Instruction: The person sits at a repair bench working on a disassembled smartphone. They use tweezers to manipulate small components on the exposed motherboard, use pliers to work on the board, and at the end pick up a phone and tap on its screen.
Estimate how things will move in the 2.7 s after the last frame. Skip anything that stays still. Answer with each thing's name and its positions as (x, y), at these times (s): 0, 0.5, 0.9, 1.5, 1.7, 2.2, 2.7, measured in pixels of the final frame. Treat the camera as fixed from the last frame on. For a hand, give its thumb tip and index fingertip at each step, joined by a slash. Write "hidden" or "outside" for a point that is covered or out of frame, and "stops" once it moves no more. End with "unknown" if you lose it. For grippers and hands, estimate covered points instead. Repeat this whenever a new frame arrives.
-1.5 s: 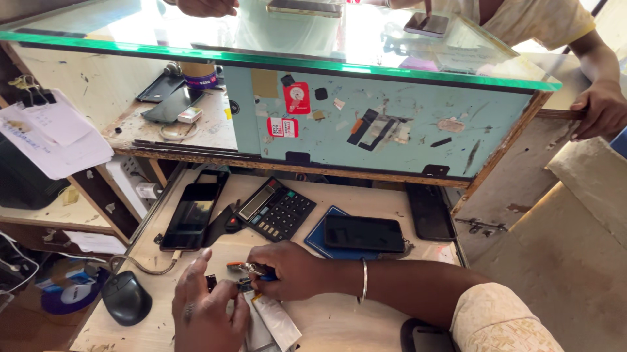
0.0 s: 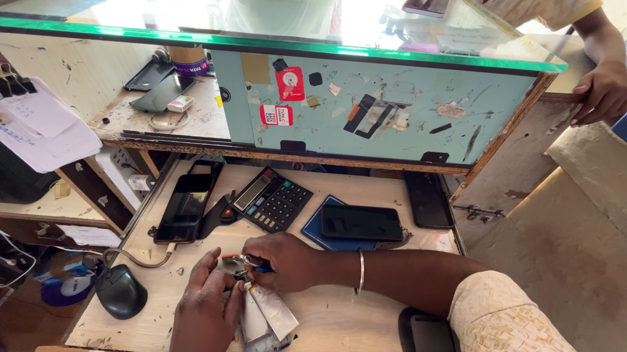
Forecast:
black smartphone with reddish-brown edge: (361, 223) (361, 223) (363, 219) (326, 181) (307, 185) (301, 210) (301, 214)
left hand: (241, 285)/(232, 283) (241, 286)/(232, 285) (249, 281)/(240, 282) (254, 282)/(241, 280) (258, 282)/(233, 267) (315, 265)/(289, 224) (306, 274)/(280, 230)
right hand: (254, 278)/(250, 263) (252, 268)/(255, 245) (377, 253)/(359, 203) (336, 217)/(327, 155) (311, 218)/(309, 161) (318, 199)/(300, 204) (320, 194)/(303, 199)

